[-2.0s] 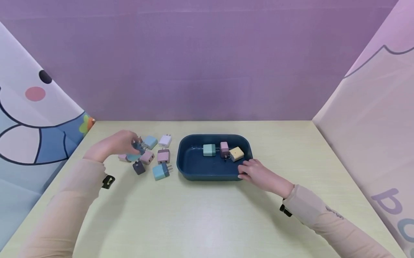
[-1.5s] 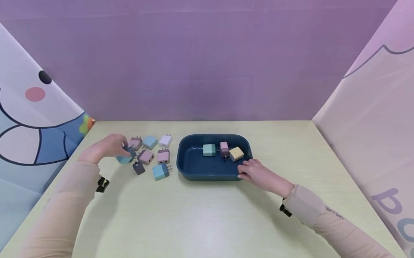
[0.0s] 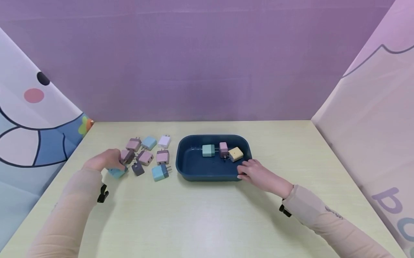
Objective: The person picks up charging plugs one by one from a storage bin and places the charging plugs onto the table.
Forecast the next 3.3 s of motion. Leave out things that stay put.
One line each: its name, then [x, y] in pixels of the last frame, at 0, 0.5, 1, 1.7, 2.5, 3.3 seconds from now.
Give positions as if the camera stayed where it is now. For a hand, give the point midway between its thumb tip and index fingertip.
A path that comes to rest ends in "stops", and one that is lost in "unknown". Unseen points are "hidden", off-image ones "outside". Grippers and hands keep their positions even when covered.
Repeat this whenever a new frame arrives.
left hand: [120, 166] [121, 168] [122, 168] [126, 158] [149, 143] [179, 137]

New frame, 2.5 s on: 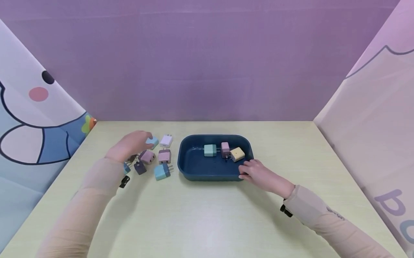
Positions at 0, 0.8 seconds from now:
left hand: [151, 143] [181, 136]

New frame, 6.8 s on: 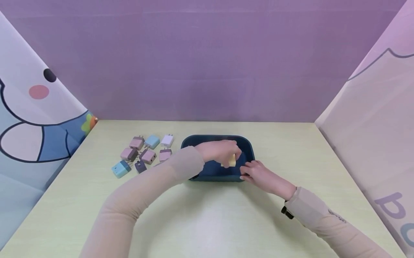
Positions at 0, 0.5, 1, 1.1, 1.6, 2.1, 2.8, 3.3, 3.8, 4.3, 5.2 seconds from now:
yellow charging plug: [230, 161] [221, 160] [213, 161] [211, 161] [203, 163] [192, 166] [182, 171] [175, 175] [172, 180] [170, 183] [168, 185]
left hand: [231, 165] [220, 165] [212, 166] [211, 166] [202, 168] [192, 170] [182, 175] [175, 179] [171, 183] [168, 186] [166, 187]

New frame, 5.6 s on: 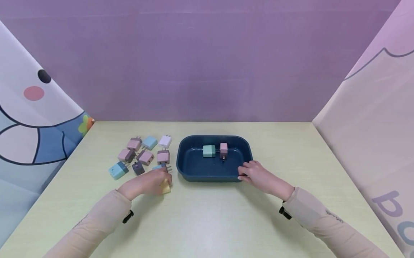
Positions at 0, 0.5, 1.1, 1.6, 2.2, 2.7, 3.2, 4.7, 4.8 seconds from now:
left hand: [163, 190] [163, 190] [168, 182] [173, 170] [183, 159] [192, 153] [201, 148] [214, 147] [214, 147]

